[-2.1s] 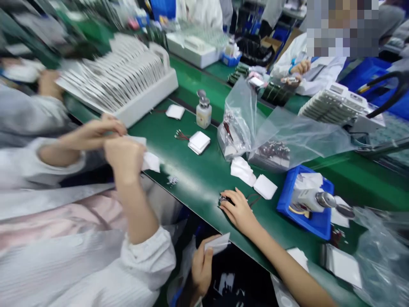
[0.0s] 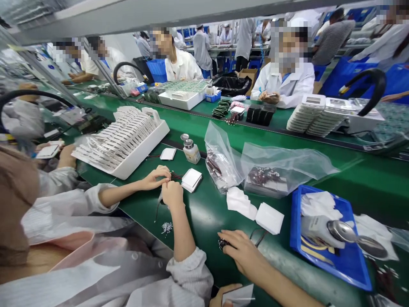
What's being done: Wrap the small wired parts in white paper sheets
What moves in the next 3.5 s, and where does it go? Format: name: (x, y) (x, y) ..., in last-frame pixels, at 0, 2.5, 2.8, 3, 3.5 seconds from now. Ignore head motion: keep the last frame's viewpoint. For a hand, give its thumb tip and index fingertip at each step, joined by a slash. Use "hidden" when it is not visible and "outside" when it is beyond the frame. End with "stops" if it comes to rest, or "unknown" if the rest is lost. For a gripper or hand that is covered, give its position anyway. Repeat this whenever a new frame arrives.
flat white rectangular panel: (238, 297) hidden (237, 275) (243, 274) (253, 279)
right hand: (235, 249)/(220, 253) (296, 259)/(282, 248) (342, 302)/(325, 285) outside/(324, 302) outside

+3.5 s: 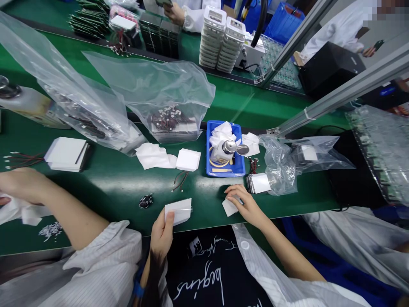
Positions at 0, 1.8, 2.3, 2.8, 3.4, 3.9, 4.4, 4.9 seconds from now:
flat white rectangular panel: (178, 211) hidden (187, 218) (191, 212) (189, 211) stops
small folded white tissue: (231, 206) (192, 198) (190, 199) (198, 194) (185, 202) (183, 201) (186, 200) (195, 194)
right hand: (230, 197)/(227, 200) (185, 193)/(191, 192) (187, 197)/(187, 195) (194, 192)/(192, 190) (189, 195)/(186, 198) (187, 192)/(186, 196) (187, 193)/(185, 196) (191, 192)/(190, 194)

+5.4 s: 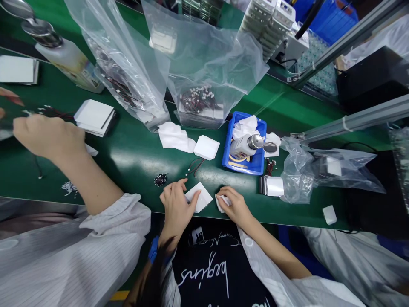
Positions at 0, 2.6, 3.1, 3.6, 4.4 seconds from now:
flat white rectangular panel: (199, 197) hidden hidden hidden (164, 248)
small folded white tissue: (222, 202) (228, 189) stops
left hand: (197, 190)/(187, 181) (229, 219)/(231, 206) (220, 231)/(227, 218) (194, 267)/(215, 242) (146, 260)/(169, 251)

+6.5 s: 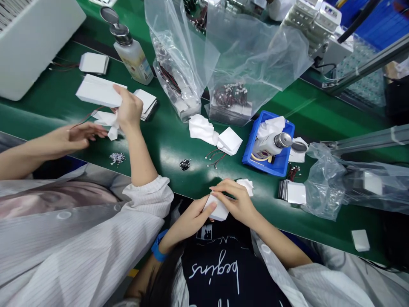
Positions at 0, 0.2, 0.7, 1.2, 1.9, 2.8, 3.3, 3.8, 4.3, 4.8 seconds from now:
flat white rectangular panel: (217, 207) (216, 208) (218, 207) (219, 204) (219, 203) (215, 197) (218, 195) (218, 194) (218, 195) (212, 191)
small folded white tissue: (245, 187) (245, 187) (245, 187) (245, 187) (245, 187) (245, 187) (243, 188) (222, 183) (236, 176) (244, 178)
left hand: (218, 203)/(220, 211) (217, 203)/(219, 212) (217, 201)/(222, 209) (217, 199)/(218, 209) (216, 199)/(219, 207) (208, 189)/(208, 200) (217, 188)/(217, 180) (217, 187)/(214, 181) (216, 188)/(215, 185) (207, 184)/(207, 179)
right hand: (215, 193)/(209, 191) (216, 195)/(208, 192) (216, 196)/(209, 194) (214, 193)/(210, 188) (215, 192)/(209, 192) (222, 212)/(218, 202) (239, 183)/(241, 184) (223, 186)/(219, 183) (234, 181)/(229, 171) (214, 180)/(210, 183)

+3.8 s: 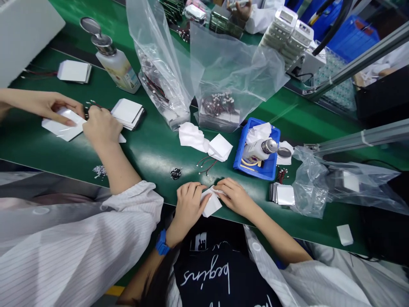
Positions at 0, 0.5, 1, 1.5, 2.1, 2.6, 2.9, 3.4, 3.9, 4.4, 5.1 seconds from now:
flat white rectangular panel: (210, 202) (210, 203) (204, 201) (205, 202) (199, 198) (199, 199) (202, 201) (203, 195) (203, 188) stops
small folded white tissue: (214, 190) (228, 183) (233, 184) stops
left hand: (209, 195)/(205, 188) (208, 195)/(207, 192) (198, 193)/(199, 187) (202, 197)/(207, 200) (197, 195)/(203, 197) (198, 195)/(203, 199) (199, 194)/(203, 199) (200, 191)/(206, 189) (195, 193)/(201, 183) (195, 197)/(202, 183) (194, 198)/(200, 183)
right hand: (215, 193)/(211, 190) (226, 188)/(220, 178) (205, 189)/(201, 192) (204, 193)/(199, 192) (201, 192)/(194, 189) (200, 191)/(195, 190) (202, 190)/(196, 189) (205, 187)/(199, 186) (206, 191)/(204, 189) (202, 190)/(198, 192) (200, 190)/(198, 193)

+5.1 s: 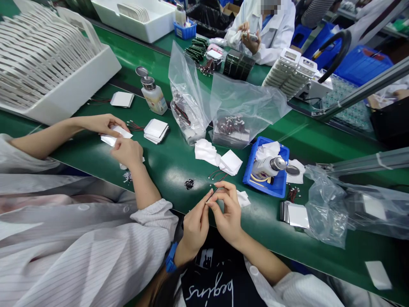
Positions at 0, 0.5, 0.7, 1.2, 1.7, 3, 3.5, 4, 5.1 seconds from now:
flat white rectangular panel: (212, 196) (211, 197) (209, 195) (209, 196) (209, 199) (200, 223) (201, 228) (201, 225) (199, 224)
left hand: (206, 207)/(212, 193) (204, 204)/(208, 192) (202, 205)/(208, 191) (202, 205)/(208, 193) (199, 200)/(204, 194) (189, 225)/(195, 218) (189, 229)/(199, 222) (190, 226)/(199, 220) (189, 220)/(197, 216)
right hand: (212, 199)/(210, 202) (211, 199)/(212, 196) (206, 202)/(208, 201) (205, 200)/(205, 203) (222, 191)/(221, 193) (208, 188)/(206, 189) (187, 191)/(185, 190) (187, 192)/(184, 193) (190, 194)/(186, 192)

